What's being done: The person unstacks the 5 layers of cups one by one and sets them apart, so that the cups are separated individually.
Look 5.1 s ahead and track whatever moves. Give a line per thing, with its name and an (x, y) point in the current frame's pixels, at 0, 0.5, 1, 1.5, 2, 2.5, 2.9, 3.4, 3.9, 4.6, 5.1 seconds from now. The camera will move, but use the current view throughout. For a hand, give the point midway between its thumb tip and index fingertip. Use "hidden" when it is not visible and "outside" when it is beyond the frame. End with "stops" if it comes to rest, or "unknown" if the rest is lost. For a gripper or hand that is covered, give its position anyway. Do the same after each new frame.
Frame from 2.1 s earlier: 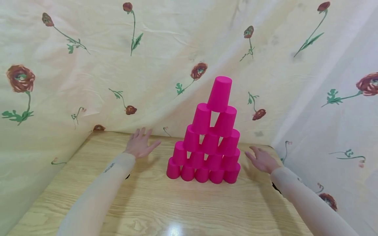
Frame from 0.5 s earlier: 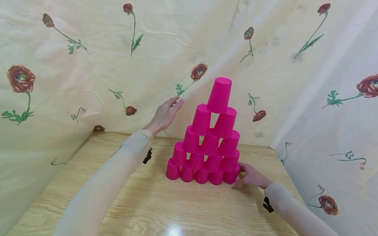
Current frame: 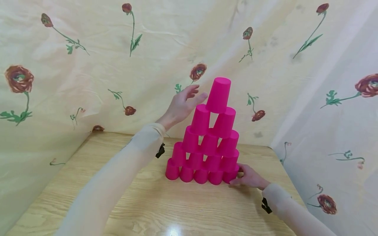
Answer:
pink plastic cup: (219, 95) (219, 95) (219, 95) (219, 95) (218, 92) (202, 82) (179, 88) (150, 110) (131, 126) (107, 138) (97, 144)
left hand: (209, 91) (223, 93) (226, 96) (227, 98) (226, 96) (210, 86) (187, 91) (158, 111) (138, 127) (113, 140) (104, 145)

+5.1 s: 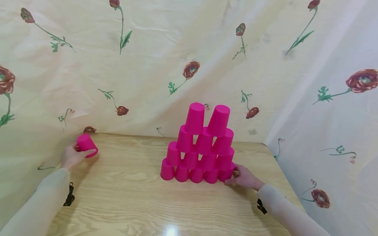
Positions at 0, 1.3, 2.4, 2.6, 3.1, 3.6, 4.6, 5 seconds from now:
left hand: (95, 147) (89, 152) (89, 152) (89, 153) (86, 152) (89, 141) (125, 119) (148, 117)

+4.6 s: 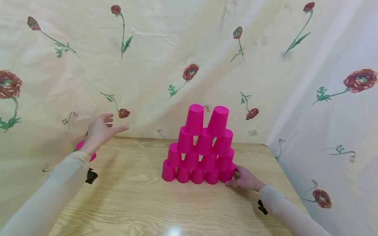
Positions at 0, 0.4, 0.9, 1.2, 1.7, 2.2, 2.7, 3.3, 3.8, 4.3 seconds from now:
pink plastic cup: (194, 120) (194, 120) (194, 120) (194, 120) (194, 120) (195, 120) (192, 116) (175, 111) (159, 118) (147, 127)
left hand: (126, 120) (149, 119) (179, 118) (189, 118) (199, 118) (202, 119) (198, 115) (180, 111) (165, 117) (153, 126)

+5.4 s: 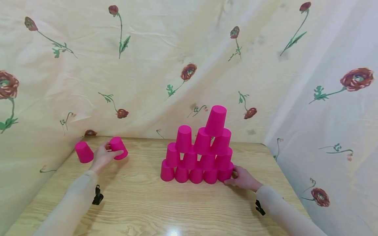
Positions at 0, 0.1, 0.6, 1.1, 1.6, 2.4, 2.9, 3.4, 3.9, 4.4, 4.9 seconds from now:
pink plastic cup: (119, 148) (117, 150) (110, 153) (105, 156) (103, 157) (101, 154) stops
left hand: (124, 147) (123, 148) (115, 151) (110, 155) (107, 156) (104, 155) (103, 154) (103, 154) (103, 144) (116, 126) (150, 115)

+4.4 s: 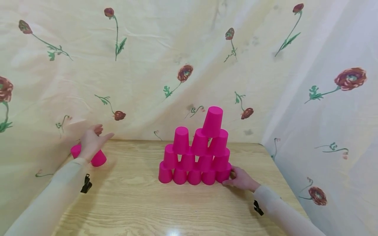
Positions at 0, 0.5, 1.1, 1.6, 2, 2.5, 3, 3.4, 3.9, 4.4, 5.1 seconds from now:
pink plastic cup: (213, 122) (213, 122) (213, 122) (213, 122) (213, 122) (213, 122) (211, 120) (195, 105) (159, 115) (144, 132) (130, 150)
left hand: (113, 128) (147, 116) (182, 112) (200, 114) (213, 116) (220, 118) (218, 117) (202, 104) (166, 112) (150, 129) (135, 147)

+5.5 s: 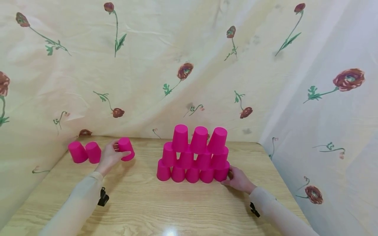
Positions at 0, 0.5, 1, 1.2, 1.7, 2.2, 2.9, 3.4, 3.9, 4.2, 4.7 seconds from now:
pink plastic cup: (126, 149) (121, 151) (114, 155) (112, 156) stops
left hand: (131, 146) (126, 149) (119, 152) (117, 153) (115, 154) (114, 154) (114, 153) (115, 155) (115, 144) (126, 134) (160, 133)

